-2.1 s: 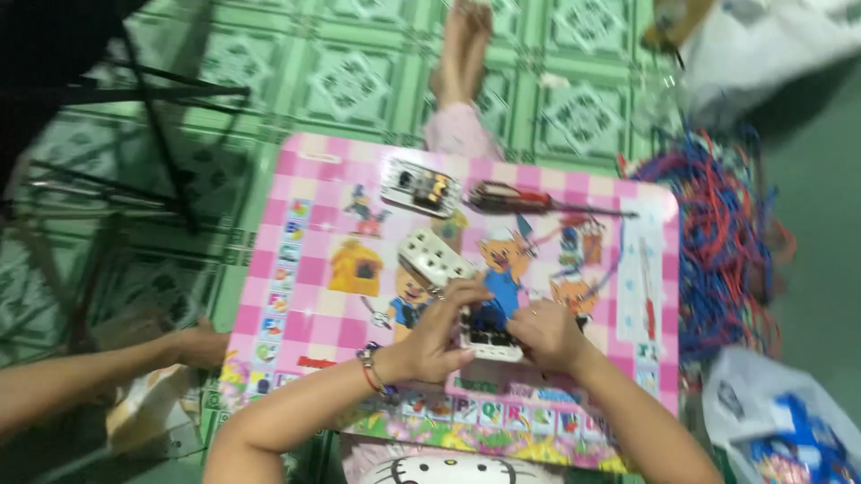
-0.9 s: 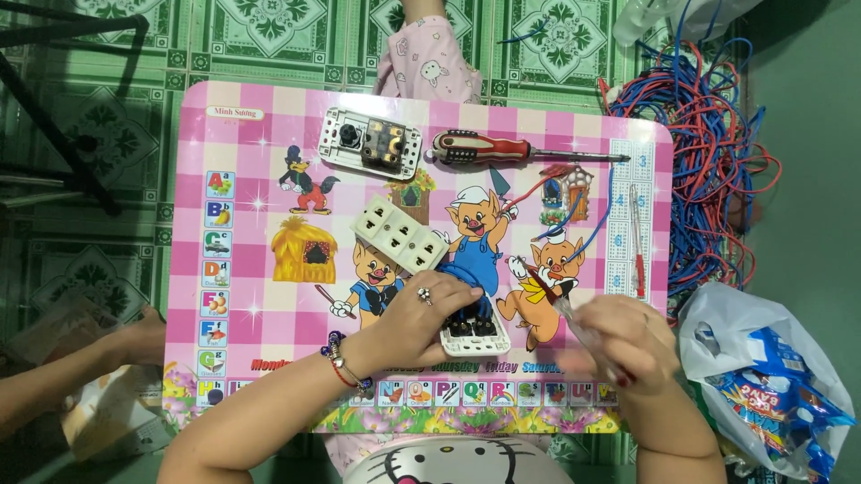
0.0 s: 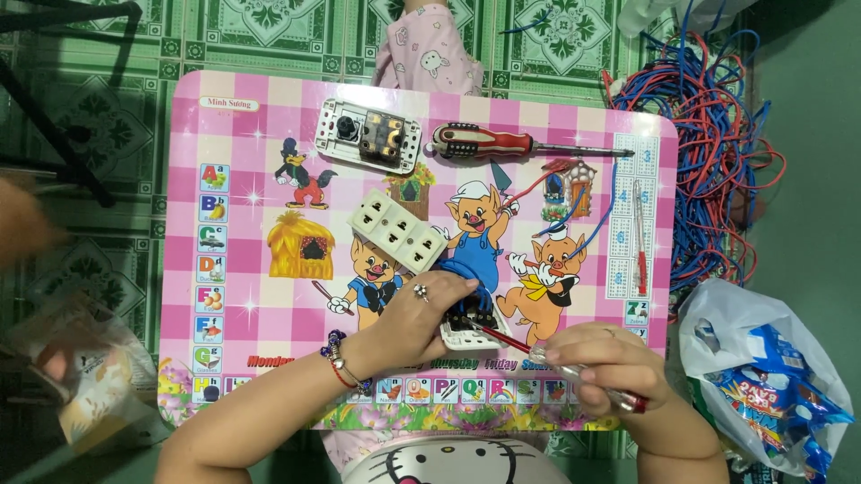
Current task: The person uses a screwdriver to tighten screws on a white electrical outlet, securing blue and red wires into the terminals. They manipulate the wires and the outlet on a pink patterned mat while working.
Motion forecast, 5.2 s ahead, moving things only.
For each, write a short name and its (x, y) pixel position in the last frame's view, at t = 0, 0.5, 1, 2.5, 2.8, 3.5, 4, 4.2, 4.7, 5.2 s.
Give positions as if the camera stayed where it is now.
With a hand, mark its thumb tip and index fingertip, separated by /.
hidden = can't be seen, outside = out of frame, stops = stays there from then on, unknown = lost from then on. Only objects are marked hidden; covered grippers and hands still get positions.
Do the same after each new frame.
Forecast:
white outlet with black terminals and blue wires: (472, 319) (473, 320) (453, 298) (463, 308) stops
clear tester screwdriver with red shaft and cap: (558, 366) (555, 379) (588, 305) (547, 369) (537, 369) (544, 363) (514, 355) (521, 358) (510, 359) (532, 355)
cream three-socket outlet: (398, 231) (398, 231) (360, 210) (374, 222) stops
left hand: (473, 336)/(472, 286) (477, 345)/(472, 288) (455, 312)/(456, 278) (472, 323)/(461, 273) (472, 318)/(461, 268) (480, 336)/(464, 271) (477, 329)/(464, 270) (477, 330)/(464, 267) (474, 324)/(463, 267) (474, 321)/(463, 267)
right hand: (586, 386)/(587, 376) (584, 417)/(579, 395) (583, 311)/(602, 299) (558, 386)/(574, 382) (548, 387)/(561, 390) (548, 382)/(573, 370) (497, 356)/(549, 368) (511, 366)/(567, 372) (497, 360)/(543, 380) (518, 362)/(576, 369)

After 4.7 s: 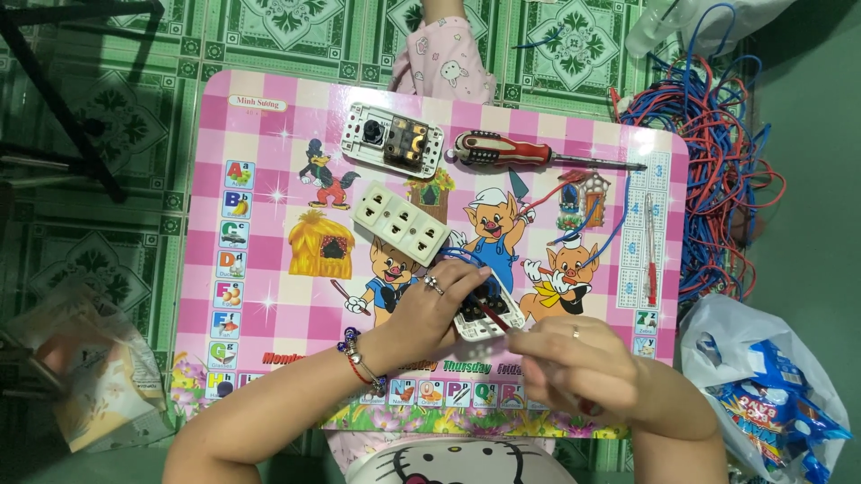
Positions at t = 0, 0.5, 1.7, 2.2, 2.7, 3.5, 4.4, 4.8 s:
clear tester screwdriver with red shaft and cap: (538, 359) (560, 355) (551, 357) (555, 344) (551, 352) (591, 356) hidden hidden
left hand: (491, 327)/(484, 270) (492, 324)/(485, 270) (451, 301)/(481, 268) (468, 303)/(484, 270) (466, 303)/(482, 270) (471, 307)/(482, 272) (456, 307)/(488, 274) (455, 306)/(490, 272)
right hand: (525, 359)/(570, 380) (546, 362)/(605, 369) (553, 385)/(593, 394) (545, 356)/(558, 343) (533, 371)/(578, 374) (552, 356)/(568, 366) (489, 315)/(483, 318) (488, 307)/(483, 314)

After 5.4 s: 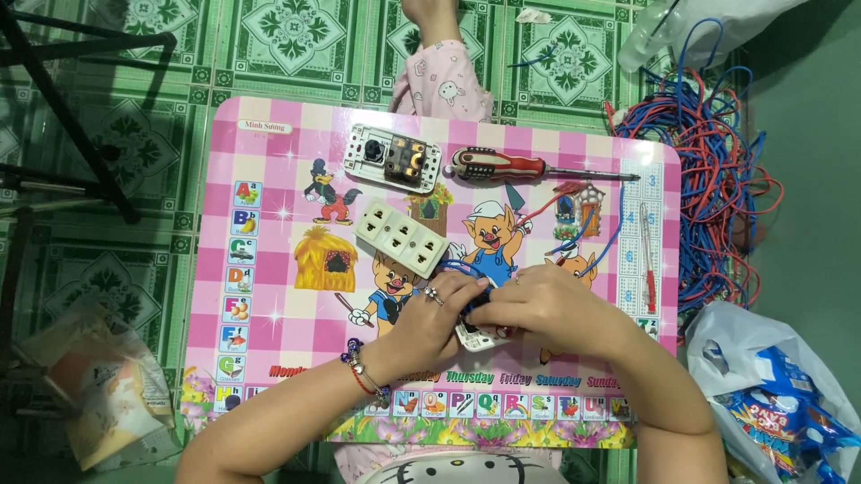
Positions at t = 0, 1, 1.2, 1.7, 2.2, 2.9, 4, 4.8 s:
clear tester screwdriver with red shaft and cap: hidden hidden hidden (716, 254) (574, 372) (527, 362) (700, 270) (663, 276)
left hand: (462, 317)/(485, 284) (459, 315)/(484, 280) (461, 314)/(485, 279) (470, 318)/(477, 280) (471, 316)/(475, 279) (468, 313)/(477, 280) (475, 330)/(470, 279) (467, 324)/(478, 276)
right hand: (484, 318)/(480, 321) (598, 240)/(601, 222) (595, 239)/(601, 221) (670, 234)/(668, 215) (593, 408)/(590, 386) (524, 381)/(542, 374) (735, 233)/(706, 254) (723, 237)/(661, 259)

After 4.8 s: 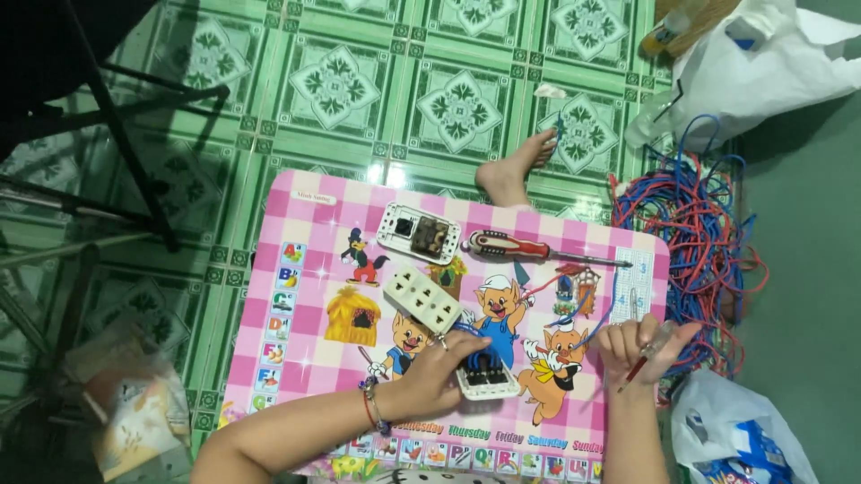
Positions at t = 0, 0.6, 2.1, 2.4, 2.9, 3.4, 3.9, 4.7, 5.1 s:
clear tester screwdriver with red shaft and cap: (644, 356) (583, 360) (556, 391) (552, 393) (680, 330) (676, 316) (703, 338) (552, 409) (519, 431)
left hand: (472, 380)/(486, 341) (475, 377)/(488, 343) (479, 385)/(487, 348) (478, 382)/(487, 346) (488, 384)/(490, 342) (488, 389)/(496, 350) (481, 382)/(497, 352) (474, 363)/(484, 330) (476, 367)/(488, 332)
right hand: (698, 328)/(643, 343) (591, 362)/(563, 361) (528, 398)/(534, 390) (514, 381)/(533, 377) (671, 306)/(670, 312) (663, 304)/(660, 310) (706, 320)/(709, 310) (524, 394)/(522, 394) (499, 413)/(503, 414)

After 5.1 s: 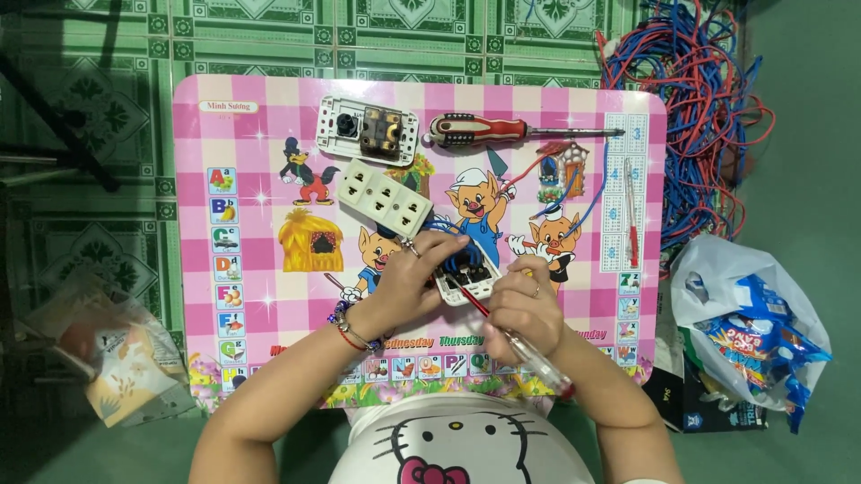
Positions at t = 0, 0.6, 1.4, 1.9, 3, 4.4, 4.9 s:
clear tester screwdriver with red shaft and cap: (513, 339) (512, 328) (516, 319) (511, 317) (507, 317) (517, 323) (519, 331)
right hand: (488, 324)/(493, 324) (475, 307)/(474, 302) (484, 311)/(482, 308) (478, 307)/(481, 307) (476, 305)/(481, 306) (482, 309)/(483, 321) (492, 330)/(489, 333)

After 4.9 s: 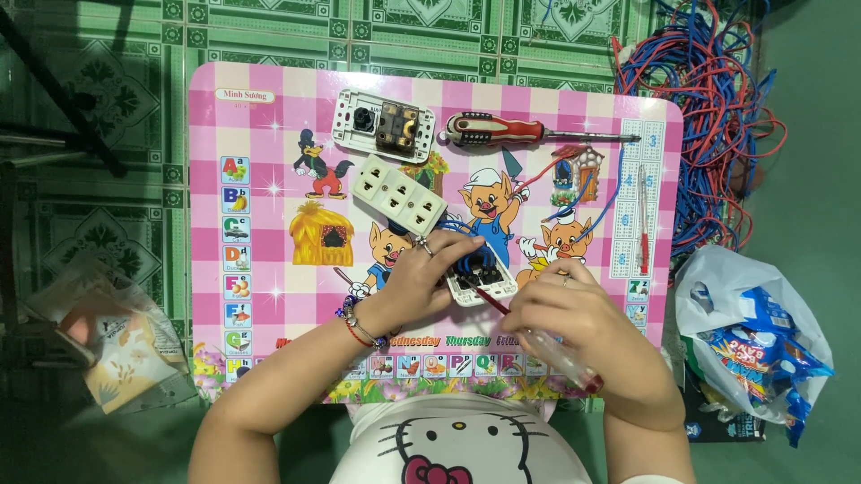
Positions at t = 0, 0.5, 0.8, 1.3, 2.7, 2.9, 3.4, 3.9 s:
clear tester screwdriver with red shaft and cap: (533, 336) (560, 324) (551, 316) (542, 327) (526, 328) (532, 332) (528, 329) (526, 322)
right hand: (505, 334)/(502, 337) (557, 363)/(568, 328) (526, 336)/(547, 324) (535, 330)/(551, 329) (522, 344)/(552, 333) (528, 348)/(552, 347) (520, 347)/(548, 339) (528, 333)/(550, 338)

